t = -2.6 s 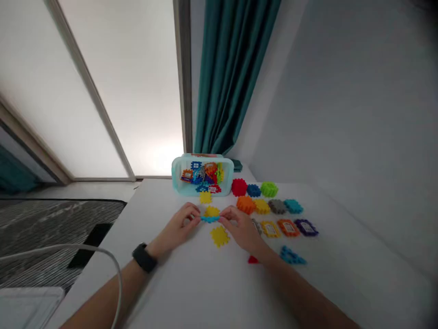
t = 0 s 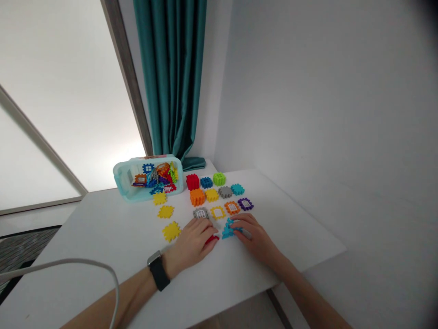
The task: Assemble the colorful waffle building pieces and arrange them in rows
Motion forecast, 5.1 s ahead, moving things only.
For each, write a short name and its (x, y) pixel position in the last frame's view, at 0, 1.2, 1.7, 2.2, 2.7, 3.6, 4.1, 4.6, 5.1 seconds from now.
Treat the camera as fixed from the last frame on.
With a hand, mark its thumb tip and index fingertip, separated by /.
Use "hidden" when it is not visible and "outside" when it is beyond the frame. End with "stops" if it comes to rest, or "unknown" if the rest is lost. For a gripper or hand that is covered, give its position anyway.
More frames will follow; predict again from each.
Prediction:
yellow square waffle piece: (166, 212) (166, 212) (166, 212) (166, 212) (166, 212) (166, 212) (154, 221) (157, 219) (153, 222)
yellow square waffle piece: (172, 231) (172, 231) (172, 231) (172, 231) (172, 231) (167, 228) (164, 227) (166, 224) (166, 219)
left hand: (216, 241)/(218, 236) (220, 254)/(228, 246) (220, 253)/(225, 246) (207, 245)/(213, 240) (162, 239)/(171, 228) (150, 233)/(160, 221) (146, 233)/(149, 221) (150, 232)/(150, 225) (147, 233)/(145, 229)
right hand: (236, 231)/(230, 230) (236, 235)/(231, 233) (238, 235)/(231, 230) (227, 234)/(220, 231) (189, 232)/(180, 230) (169, 234)/(163, 230) (169, 234)/(160, 228) (170, 232)/(163, 222) (167, 227)/(163, 217)

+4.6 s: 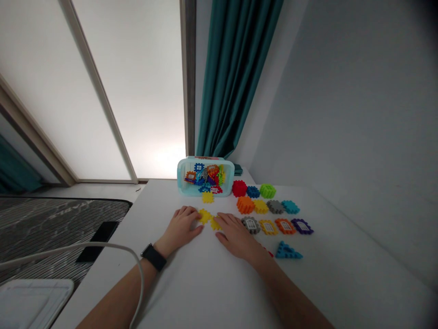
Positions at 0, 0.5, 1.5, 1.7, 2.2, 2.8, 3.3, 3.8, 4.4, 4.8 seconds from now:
yellow square waffle piece: (204, 216) (200, 218) (208, 224) (210, 222) (211, 222) (208, 219) (216, 220) (210, 224) (211, 223) (215, 221)
left hand: (201, 226)/(201, 220) (198, 227)/(196, 222) (204, 222)/(203, 225) (206, 229)/(205, 215) (206, 232)/(206, 216) (204, 228)/(204, 212) (208, 232)/(206, 224) (207, 234)/(207, 217) (208, 233)/(206, 218) (213, 232)/(211, 216)
right hand: (219, 232)/(212, 220) (216, 226)/(211, 216) (218, 224)/(216, 225) (217, 220)/(219, 220) (219, 221)/(218, 217) (219, 229)/(215, 222) (221, 218)/(221, 213) (219, 225)/(215, 217) (217, 233)/(212, 223) (222, 229)/(216, 222)

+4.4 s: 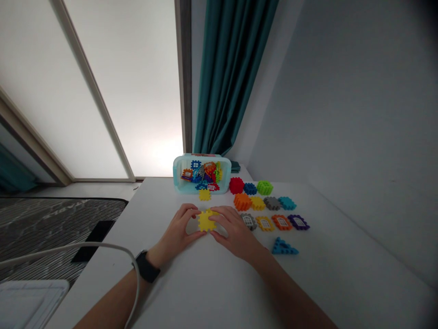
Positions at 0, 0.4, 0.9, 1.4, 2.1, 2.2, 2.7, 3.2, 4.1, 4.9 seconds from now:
yellow square waffle piece: (207, 220) (211, 219) (243, 209) (263, 200) (259, 201) stops
left hand: (204, 231)/(202, 216) (209, 230)/(207, 214) (238, 221)/(236, 204) (246, 207)/(248, 199) (241, 206)/(245, 199) (241, 206)/(244, 199) (241, 206)/(245, 199) (241, 206)/(244, 200) (228, 199)/(230, 199) (209, 223)/(209, 211)
right hand: (213, 231)/(207, 221) (218, 227)/(212, 219) (249, 218)/(243, 210) (269, 207)/(264, 199) (265, 207)/(259, 198) (264, 207)/(258, 199) (264, 208)/(258, 199) (267, 207)/(262, 199) (264, 208)/(256, 201) (221, 227)/(214, 219)

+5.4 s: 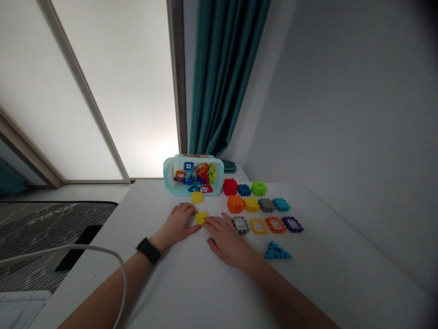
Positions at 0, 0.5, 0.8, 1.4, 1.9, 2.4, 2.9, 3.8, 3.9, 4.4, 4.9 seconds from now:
yellow square waffle piece: (202, 218) (201, 218) (202, 219) (207, 223) (208, 221) (208, 219) (209, 221) (207, 219) (207, 219) (207, 218) (209, 226)
left hand: (199, 227)/(197, 217) (198, 226)/(197, 217) (198, 228)/(197, 217) (202, 227)/(205, 218) (202, 219)/(206, 214) (206, 226)/(206, 211) (208, 232)/(205, 214) (204, 228)/(203, 212) (204, 229)/(203, 213) (205, 228)/(204, 214) (204, 221)/(202, 228)
right hand: (209, 240)/(200, 227) (210, 238)/(201, 228) (214, 235)/(203, 220) (215, 224)/(209, 220) (215, 220)/(210, 210) (214, 223)/(209, 211) (215, 221)/(211, 211) (215, 228)/(208, 220) (217, 226)/(209, 221) (218, 226)/(211, 222) (217, 221)/(211, 220)

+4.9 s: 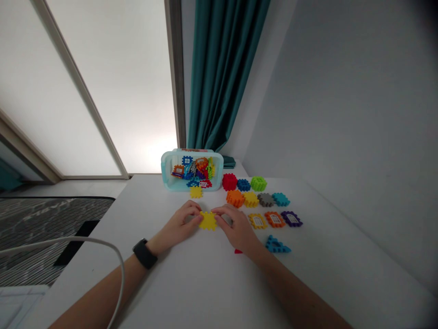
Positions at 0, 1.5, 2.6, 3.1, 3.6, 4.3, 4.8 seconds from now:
yellow square waffle piece: (208, 220) (208, 215) (234, 208) (254, 195) (251, 195) stops
left hand: (203, 216)/(201, 223) (204, 225)/(203, 209) (230, 218)/(228, 202) (233, 209)/(236, 199) (226, 204)/(231, 198) (224, 204)/(230, 199) (223, 202)/(229, 199)
right hand: (216, 216)/(211, 215) (214, 224)/(208, 218) (241, 217)/(236, 211) (261, 203)/(257, 196) stops

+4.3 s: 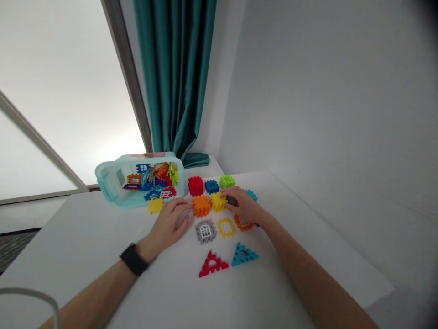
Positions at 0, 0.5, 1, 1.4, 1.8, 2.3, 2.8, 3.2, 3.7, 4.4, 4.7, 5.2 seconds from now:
yellow square waffle piece: (155, 206) (155, 206) (155, 206) (155, 206) (155, 206) (155, 206) (155, 206) (155, 206) (155, 205) (151, 231) (149, 241) (148, 247)
left hand: (186, 217)/(192, 210) (184, 215)/(191, 209) (184, 215)/(191, 209) (184, 215)/(191, 210) (185, 216)/(191, 212) (184, 217)/(189, 216) (155, 227)/(162, 217) (138, 235)/(145, 224) (137, 241)/(145, 230) (141, 247)/(143, 227) (144, 256)/(146, 238) (143, 261)/(145, 245)
right hand: (226, 205)/(221, 198) (225, 206)/(220, 199) (226, 206)/(221, 200) (225, 207)/(220, 200) (225, 209)/(220, 203) (218, 213)/(211, 208) (191, 222)/(184, 220) (165, 228)/(159, 222) (158, 210)/(157, 199) (156, 239)/(153, 226) (153, 251)/(152, 238) (157, 251)/(150, 242)

